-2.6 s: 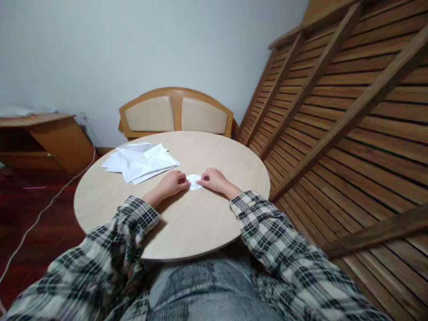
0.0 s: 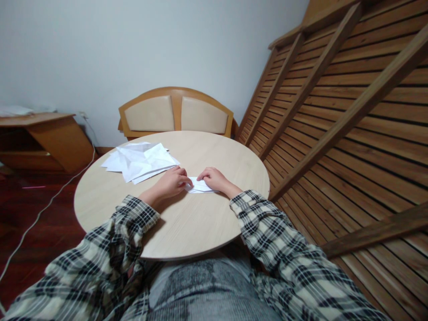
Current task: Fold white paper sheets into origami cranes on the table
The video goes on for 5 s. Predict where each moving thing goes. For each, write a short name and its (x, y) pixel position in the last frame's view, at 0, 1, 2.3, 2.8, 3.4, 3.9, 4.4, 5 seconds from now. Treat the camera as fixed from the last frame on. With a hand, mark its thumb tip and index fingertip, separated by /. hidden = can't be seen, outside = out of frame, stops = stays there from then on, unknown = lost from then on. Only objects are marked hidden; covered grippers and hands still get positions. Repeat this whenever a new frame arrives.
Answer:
right hand: (205, 178)/(197, 180) (204, 182)/(197, 187) (199, 185)/(193, 188) (200, 189)/(194, 189) (200, 192)/(194, 188) (198, 189)/(195, 188) (197, 187)/(198, 188) (197, 185)/(201, 187)

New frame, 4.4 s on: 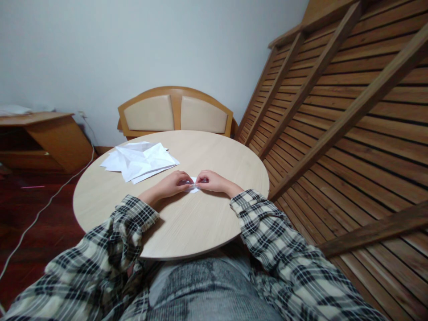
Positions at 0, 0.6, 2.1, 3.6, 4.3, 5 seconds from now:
left hand: (192, 186)/(193, 186) (188, 186)/(191, 183) (189, 185)/(194, 183) (191, 187)/(193, 178) (189, 185)/(185, 180) (186, 182)/(183, 182)
right hand: (197, 186)/(197, 188) (197, 184)/(201, 186) (203, 186)/(198, 183) (194, 187)/(198, 180) (194, 181)/(194, 171) (197, 178)/(199, 178)

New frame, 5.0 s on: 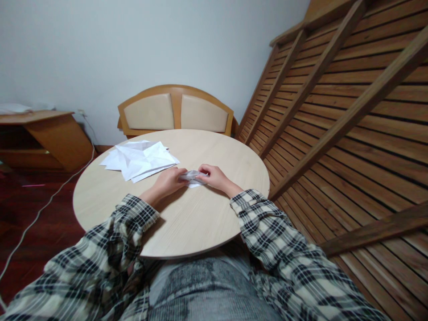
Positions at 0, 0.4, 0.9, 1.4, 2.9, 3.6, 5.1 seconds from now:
left hand: (186, 181)/(183, 181) (183, 175)/(184, 175) (184, 181)/(188, 181) (192, 189)/(190, 184) (188, 185)/(189, 185) (183, 186)/(189, 186) (191, 182)/(191, 183)
right hand: (197, 177)/(199, 177) (201, 175)/(199, 176) (202, 181)/(199, 182) (203, 184)/(200, 184) (197, 184)/(203, 185) (203, 183)/(197, 180) (198, 180)/(197, 182)

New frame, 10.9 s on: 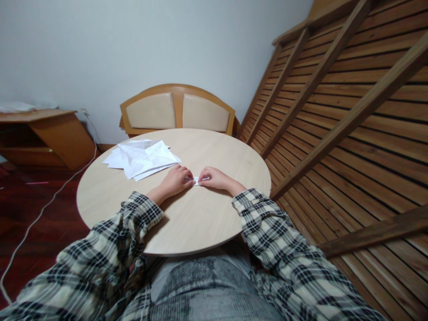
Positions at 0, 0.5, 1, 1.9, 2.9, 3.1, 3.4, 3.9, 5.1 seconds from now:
folded white origami paper: (196, 180) (197, 182) (197, 182) (197, 182) (196, 183) (196, 183) (196, 184) (196, 184) (191, 173)
left hand: (194, 182)/(192, 180) (194, 182)/(192, 181) (194, 182)/(192, 181) (194, 182)/(192, 181) (192, 183)/(193, 183) (193, 185)/(193, 184) (196, 189)/(193, 184) (195, 185)/(193, 185) (180, 161)/(178, 159)
right hand: (200, 184)/(198, 184) (197, 179)/(195, 178) (197, 178)/(197, 178) (198, 178)/(198, 177) (199, 183)/(198, 183) (199, 183)/(198, 183) (199, 183)/(198, 184) (199, 182)/(198, 185) (200, 174)/(200, 175)

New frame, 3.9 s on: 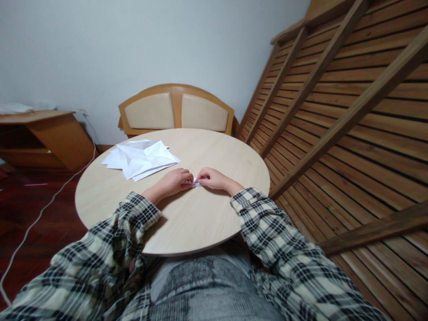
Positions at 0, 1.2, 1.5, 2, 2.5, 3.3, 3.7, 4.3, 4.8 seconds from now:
folded white origami paper: (195, 184) (190, 173) (192, 162) (194, 167) (192, 173) (194, 172) (193, 170) (192, 168) (189, 167)
left hand: (194, 185)/(192, 185) (179, 161)/(177, 159) (173, 163)/(169, 156) (194, 170)/(193, 172) (192, 173)/(193, 173) (195, 174)/(195, 176) (195, 176)/(191, 184) (193, 176)/(191, 184) (193, 173)/(190, 182)
right hand: (198, 182)/(197, 185) (199, 174)/(199, 175) (202, 166)/(202, 168) (197, 169)/(196, 167) (195, 170)/(195, 171) (194, 172)/(198, 171) (196, 174)/(196, 171) (197, 175)/(194, 172) (197, 177)/(193, 173)

